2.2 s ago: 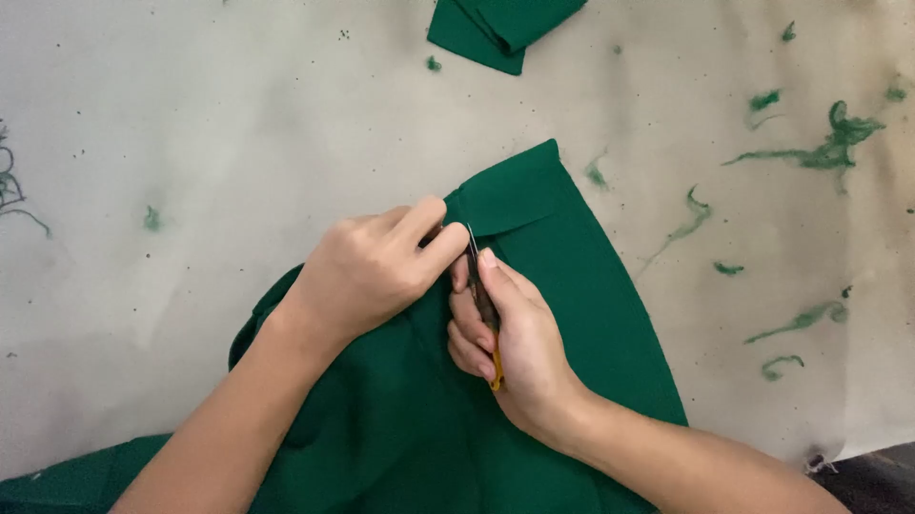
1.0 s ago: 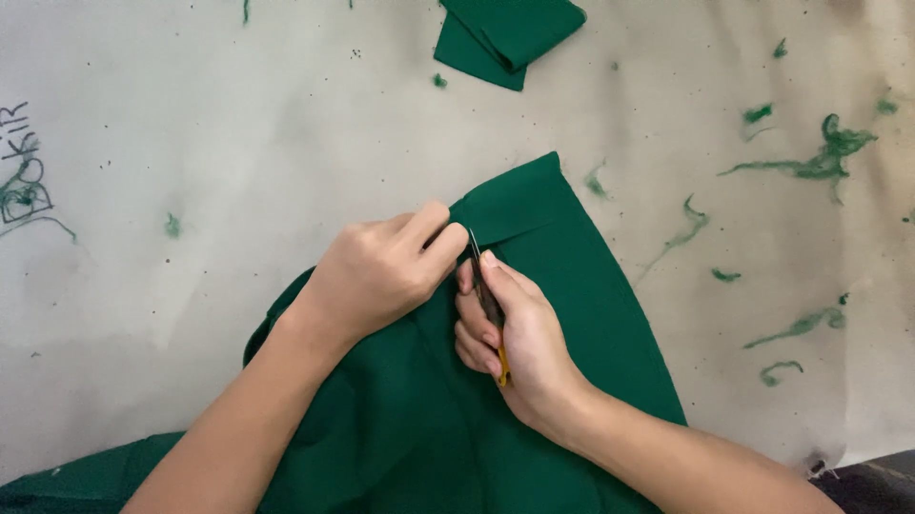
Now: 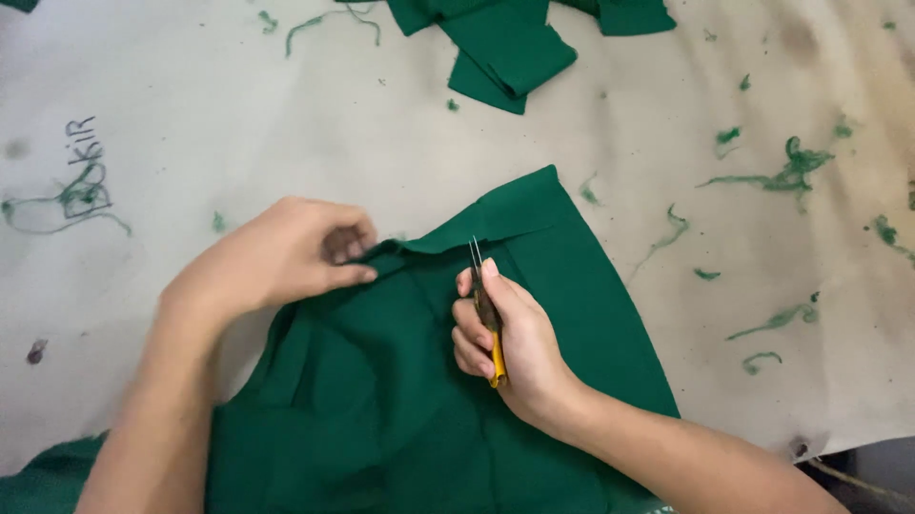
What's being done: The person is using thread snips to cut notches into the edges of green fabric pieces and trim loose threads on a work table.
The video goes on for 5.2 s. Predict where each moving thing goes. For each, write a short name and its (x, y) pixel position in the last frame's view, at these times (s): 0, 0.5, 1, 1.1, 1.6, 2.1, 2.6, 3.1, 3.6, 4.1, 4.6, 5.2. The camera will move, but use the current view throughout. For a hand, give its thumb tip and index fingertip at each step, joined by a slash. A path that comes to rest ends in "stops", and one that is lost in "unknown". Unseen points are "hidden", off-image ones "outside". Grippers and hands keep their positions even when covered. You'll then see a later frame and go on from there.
large green fabric piece: (407, 400) (381, 423) (381, 424) (381, 423) (381, 421) (382, 421) (383, 420) (371, 375) (357, 358) (362, 301) (355, 321) (357, 324)
yellow-handled thread snips: (488, 311) (456, 365) (456, 366) (455, 366) (451, 372) (452, 373) (453, 374) (531, 290) (879, 221) outside outside outside
left hand: (370, 280)/(359, 265) (390, 285)/(369, 284) (396, 317)/(389, 317) (398, 319)/(391, 321) (396, 309)/(383, 321) (393, 313)/(383, 319) (396, 311)/(382, 322) (323, 206)/(313, 204) (309, 197)/(314, 140) (606, 422)/(623, 390) (647, 444)/(659, 408) (649, 453)/(659, 415)
right hand: (488, 257)/(461, 297) (447, 306)/(415, 348) (450, 308)/(424, 347) (450, 307)/(422, 348) (443, 315)/(425, 357) (444, 316)/(424, 358) (446, 316)/(428, 360) (562, 237)/(507, 258) outside/(846, 171) outside/(624, 507) (628, 486)/(585, 504) (620, 481)/(584, 502)

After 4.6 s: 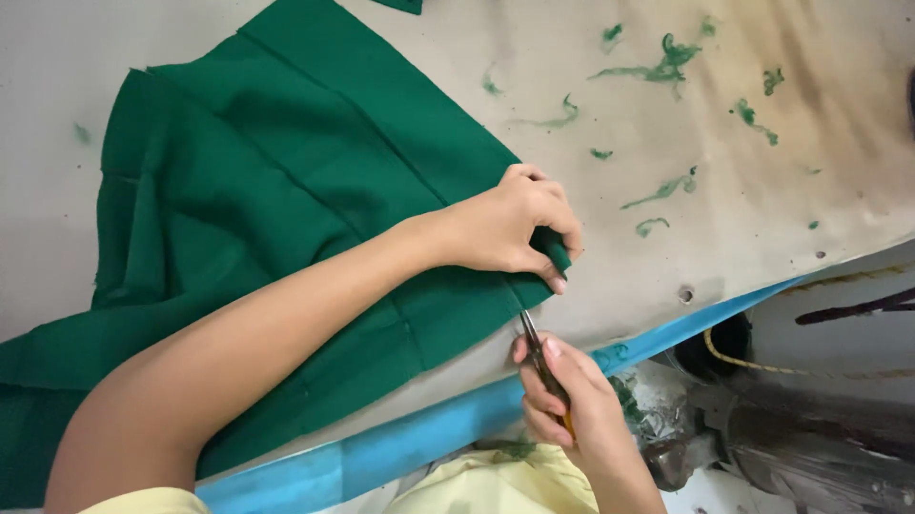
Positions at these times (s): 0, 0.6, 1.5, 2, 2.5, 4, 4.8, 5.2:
yellow-handled thread snips: (549, 377) (542, 371) (537, 401) (444, 441) (444, 434) (608, 270) (621, 278) (621, 278)
left hand: (561, 298)/(569, 263) (564, 306)/(569, 270) (567, 302)/(570, 267) (570, 299)/(572, 264) (572, 301)/(571, 268) (573, 271)/(575, 253) (553, 279)/(551, 270) (547, 294)/(547, 279)
right hand: (548, 336)/(514, 362) (541, 334)/(512, 360) (542, 370)/(505, 381) (445, 396)/(420, 422) (439, 387)/(421, 417) (618, 289)/(599, 277) (526, 301)/(517, 293) (525, 305)/(518, 301)

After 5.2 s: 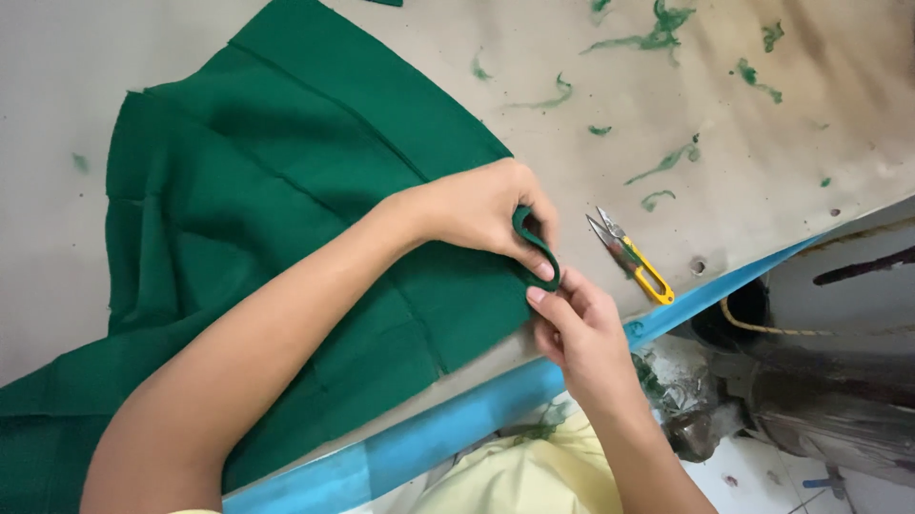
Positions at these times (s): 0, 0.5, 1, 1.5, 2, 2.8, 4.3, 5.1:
left hand: (555, 279)/(553, 264) (555, 289)/(540, 273) (555, 291)/(544, 278) (555, 300)/(544, 286) (556, 287)/(539, 274) (559, 277)/(551, 270) (560, 251)/(551, 241) (562, 241)/(560, 237)
right hand: (534, 291)/(526, 288) (565, 320)/(569, 340) (530, 302)/(566, 341) (559, 336)/(561, 379) (596, 341)/(569, 363) (581, 344)/(554, 319) (557, 325)/(557, 340) (587, 304)/(575, 316)

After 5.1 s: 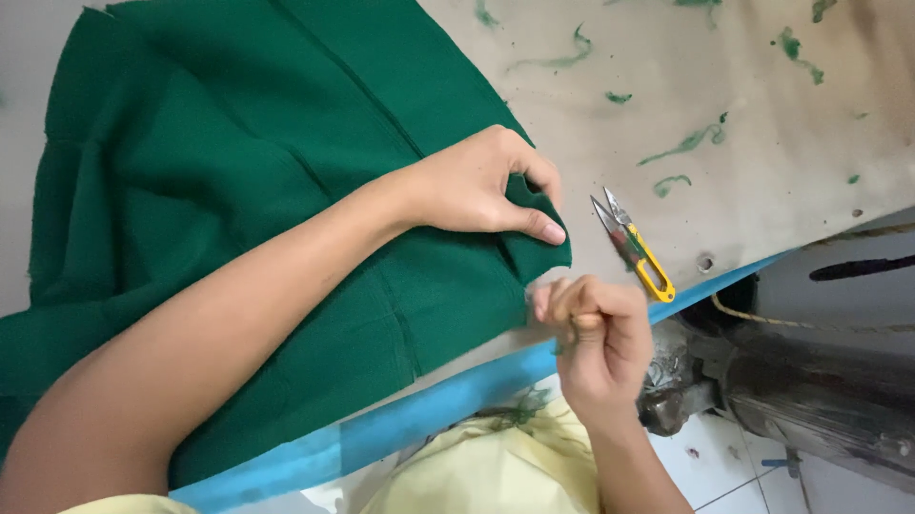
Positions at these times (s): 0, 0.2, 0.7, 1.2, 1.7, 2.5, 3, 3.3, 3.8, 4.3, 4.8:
yellow-handled thread snips: (633, 246) (633, 246) (633, 246) (633, 246) (633, 246) (633, 246) (633, 246) (633, 246) (629, 242) (637, 307) (568, 313)
left hand: (566, 233)/(565, 227) (562, 235)/(550, 223) (578, 223)/(557, 219) (573, 201)/(551, 202) (571, 212)/(563, 215) (571, 232)/(557, 226) (570, 243)/(557, 239) (568, 240)/(557, 236) (578, 220)/(570, 223) (575, 219)/(565, 220) (577, 233)/(563, 224)
right hand: (589, 309)/(573, 319) (636, 358)/(627, 363) (531, 307)/(525, 269) (503, 306)/(514, 266) (525, 275)/(520, 284) (571, 328)/(553, 335) (563, 345)/(554, 348) (566, 331)/(559, 345) (575, 272)/(623, 233) (646, 297)/(627, 320) (549, 313)/(555, 317)

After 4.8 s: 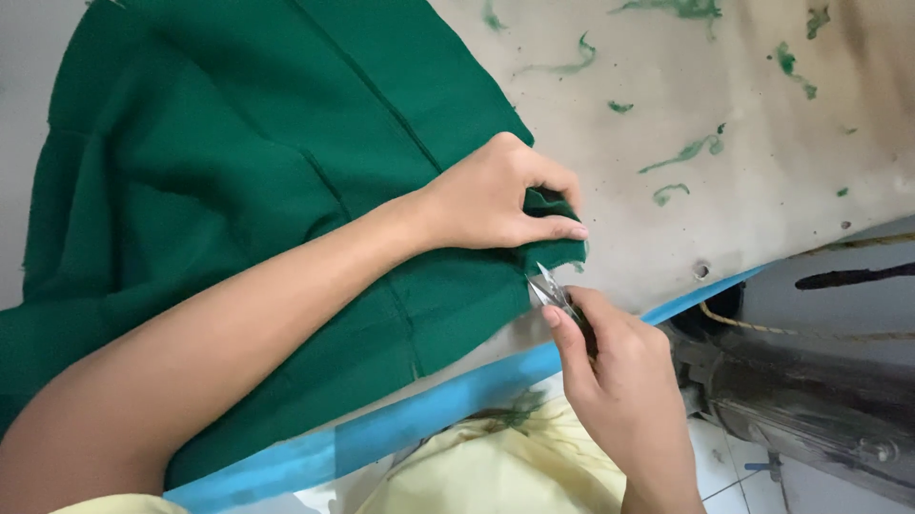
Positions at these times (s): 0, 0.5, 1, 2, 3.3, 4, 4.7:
large green fabric piece: (232, 188) (234, 191) (232, 189) (254, 175) (263, 160) (254, 167) (264, 160)
yellow-handled thread snips: (572, 316) (563, 316) (674, 317) (562, 318) (616, 254) stops
left hand: (586, 236)/(571, 227) (583, 236)/(568, 233) (582, 235)/(570, 228) (593, 205)/(570, 204) (595, 200)/(573, 202) (594, 221)/(577, 215) (590, 219)/(573, 214)
right hand: (555, 314)/(559, 319) (544, 315)/(558, 322) (671, 302)/(648, 312) (507, 299)/(514, 306) (534, 276)/(531, 287) (529, 289)/(535, 312) (545, 285)/(547, 300)

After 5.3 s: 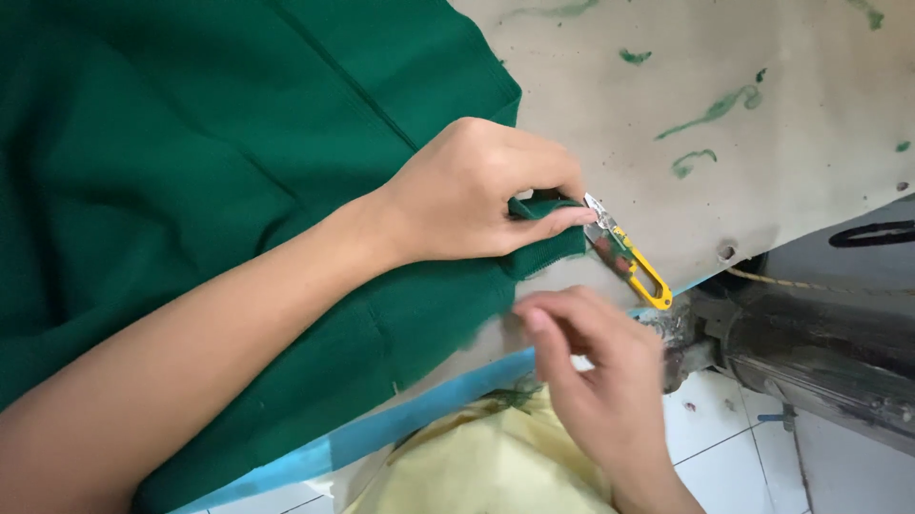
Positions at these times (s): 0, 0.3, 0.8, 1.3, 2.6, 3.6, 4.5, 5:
large green fabric piece: (179, 174) (174, 174) (177, 175) (166, 173) (158, 180) (169, 194) (180, 174) (185, 165)
yellow-handled thread snips: (625, 253) (625, 253) (625, 253) (625, 253) (625, 253) (625, 253) (625, 253) (643, 245)
left hand: (588, 213)/(568, 205) (588, 212)/(571, 203) (588, 217)/(570, 204) (586, 195)/(560, 186) (582, 191)/(557, 183) (518, 90)/outside unknown
right hand: (533, 310)/(514, 321) (523, 284)/(523, 302) (529, 292)/(541, 309) (546, 299)/(536, 300) (536, 252)/(513, 257) (552, 303)/(551, 322) (547, 278)/(550, 247) (628, 259)/(652, 230)

